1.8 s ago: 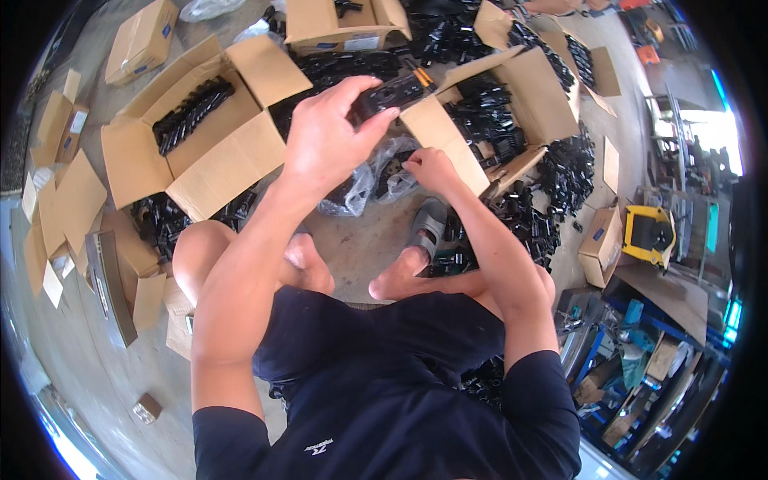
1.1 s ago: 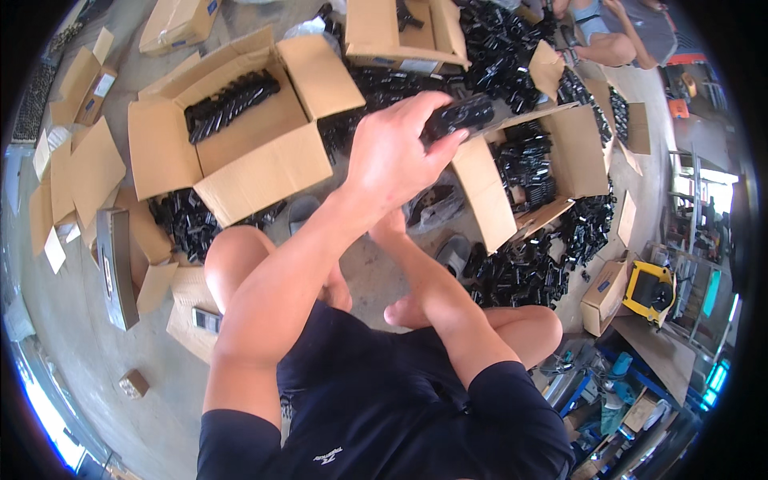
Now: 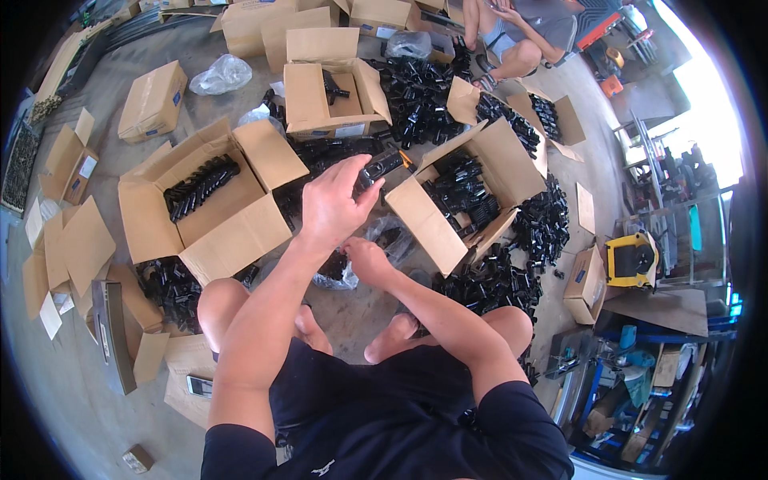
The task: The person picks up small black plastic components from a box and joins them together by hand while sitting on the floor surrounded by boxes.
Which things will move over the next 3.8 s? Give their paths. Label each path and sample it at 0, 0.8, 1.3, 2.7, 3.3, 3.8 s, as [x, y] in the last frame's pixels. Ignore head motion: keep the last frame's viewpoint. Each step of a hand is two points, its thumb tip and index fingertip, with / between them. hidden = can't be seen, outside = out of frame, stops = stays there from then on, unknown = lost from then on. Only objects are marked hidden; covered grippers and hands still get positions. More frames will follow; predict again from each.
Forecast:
black angled pipe joint: [380, 166] [407, 196] [410, 202] [403, 199] [377, 171] hidden
left hand: [376, 182]/[365, 159] [398, 208]/[396, 185] [407, 214]/[409, 189] [397, 199]/[397, 184] [363, 163]/[364, 156] [383, 153]/[381, 153]
right hand: [350, 253]/[344, 251] [433, 205]/[431, 194] [421, 210]/[422, 195] [431, 188]/[416, 187] [373, 260]/[372, 254] [376, 258]/[372, 249]

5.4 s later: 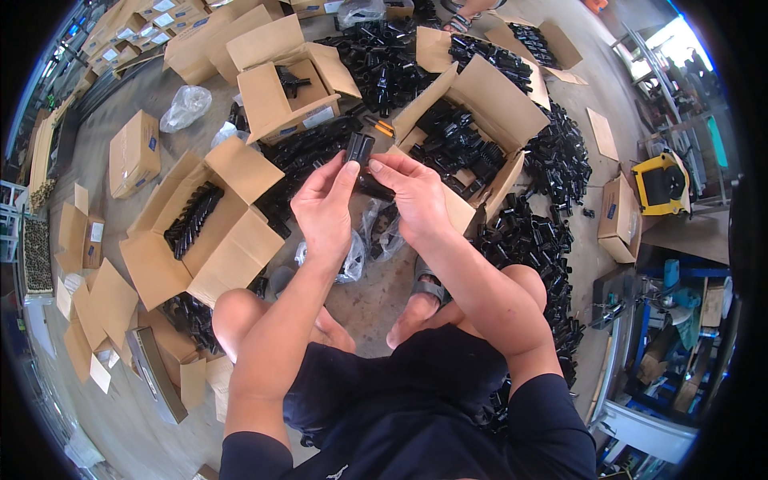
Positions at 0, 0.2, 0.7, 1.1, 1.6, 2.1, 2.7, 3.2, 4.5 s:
right hand: [373, 162]/[371, 158] [373, 164]/[370, 163] [375, 167]/[373, 172] [365, 173]/[366, 174] [364, 172]/[367, 172] [368, 174]/[371, 174] [368, 177]/[372, 175] [371, 178]/[375, 178] [397, 200]/[372, 172]

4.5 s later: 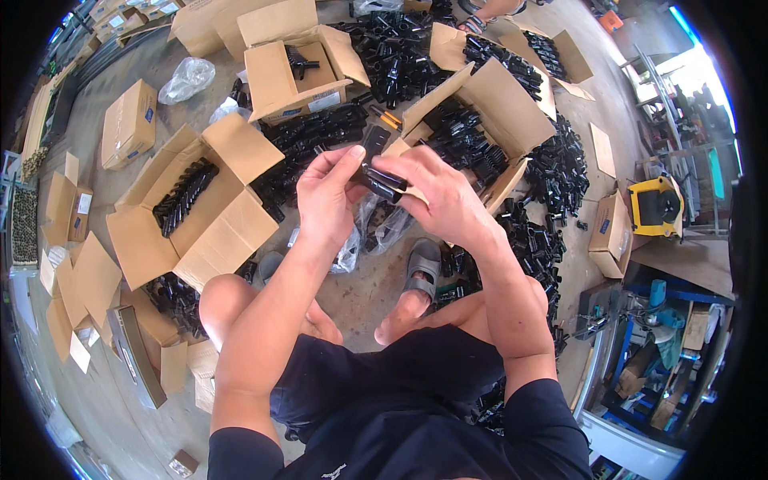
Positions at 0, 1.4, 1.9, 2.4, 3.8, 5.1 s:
black angled pipe joint: [377, 162] [339, 154] [314, 145] [328, 162] [374, 175] [329, 160]
left hand: [356, 150]/[359, 153] [352, 171]/[338, 147] [324, 164]/[301, 139] [332, 180]/[315, 155] [366, 201]/[362, 173] [309, 157]/[314, 144]
right hand: [407, 194]/[386, 162] [354, 211]/[359, 212] [332, 236]/[336, 234] [370, 183]/[372, 177] [380, 188]/[377, 176] [381, 211]/[384, 213]

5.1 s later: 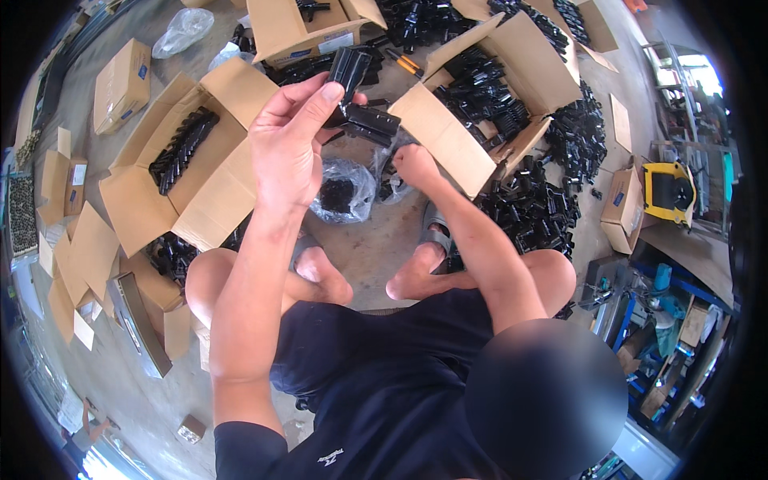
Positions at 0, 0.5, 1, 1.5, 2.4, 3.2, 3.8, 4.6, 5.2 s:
black angled pipe joint: [354, 96] [340, 95] [345, 92] [373, 105] [377, 91] [379, 90] stops
left hand: [330, 93]/[336, 78] [308, 86]/[321, 77] [314, 87]/[326, 79] [352, 103]/[351, 92] [358, 97]/[355, 85] [361, 100]/[357, 88] [362, 99]/[358, 87] [368, 99]/[363, 86] [368, 100]/[363, 87]
right hand: [397, 159]/[399, 162] [394, 171]/[397, 168] [390, 132]/[389, 127] [414, 105]/[408, 91] [394, 96]/[393, 96] [398, 105]/[397, 106] [401, 102]/[400, 105] stops

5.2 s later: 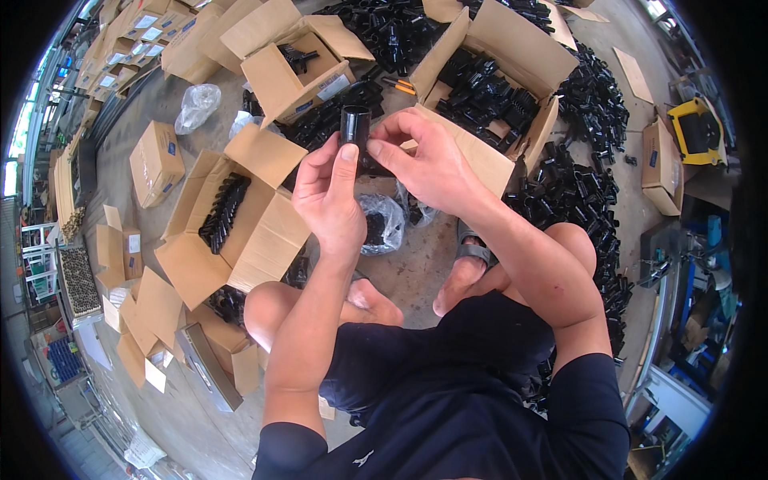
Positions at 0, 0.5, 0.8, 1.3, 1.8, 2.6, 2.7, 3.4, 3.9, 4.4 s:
black angled pipe joint: [356, 137] [361, 138] [363, 137] [352, 139] [337, 133] hidden hidden hidden hidden hidden
left hand: [345, 150]/[339, 139] [349, 152]/[343, 138] [348, 152]/[342, 139] [338, 154]/[336, 141] [320, 147]/[323, 137] [333, 153]/[351, 141] [309, 153]/[330, 146] [410, 152]/[416, 150] [421, 167]/[421, 168] [376, 167]/[371, 167]
right hand: [375, 145]/[381, 144] [379, 146]/[383, 140] [380, 147]/[385, 144] [373, 152]/[378, 154] [360, 156]/[364, 152] [620, 199]/[620, 200] [611, 183]/[614, 187] [370, 197]/[374, 191] [414, 142]/[415, 122] [408, 168]/[404, 158]

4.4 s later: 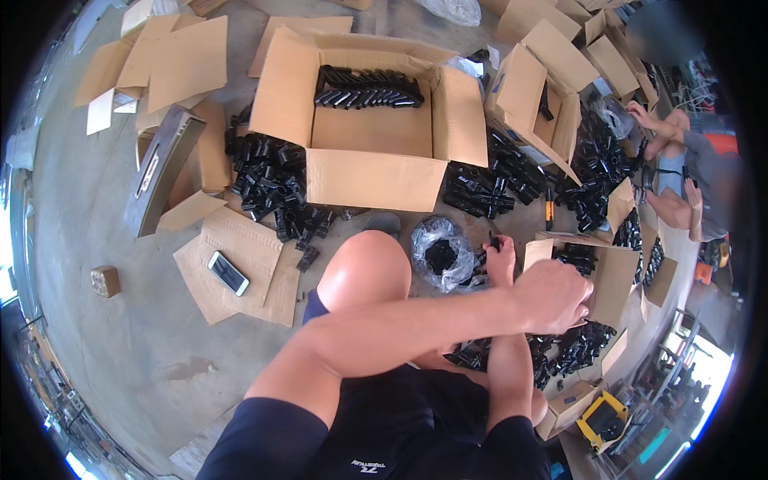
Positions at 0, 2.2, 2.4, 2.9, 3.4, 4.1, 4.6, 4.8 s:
black angled pipe joint: [493, 241] [541, 310] [546, 314] [544, 325] [546, 324] [546, 328] [540, 320] [570, 292]
left hand: [581, 319]/[571, 306] [540, 292]/[542, 295] [540, 302]/[543, 296] [540, 326]/[546, 308] [539, 331]/[548, 310] [531, 337]/[546, 316] [534, 332]/[547, 310] [558, 309]/[571, 281]
right hand: [496, 250]/[501, 242] [538, 326]/[556, 309] [543, 328]/[570, 308] [552, 336]/[576, 304] [547, 332]/[564, 304] [544, 342]/[563, 319] [559, 330]/[571, 303] [529, 282]/[528, 277]

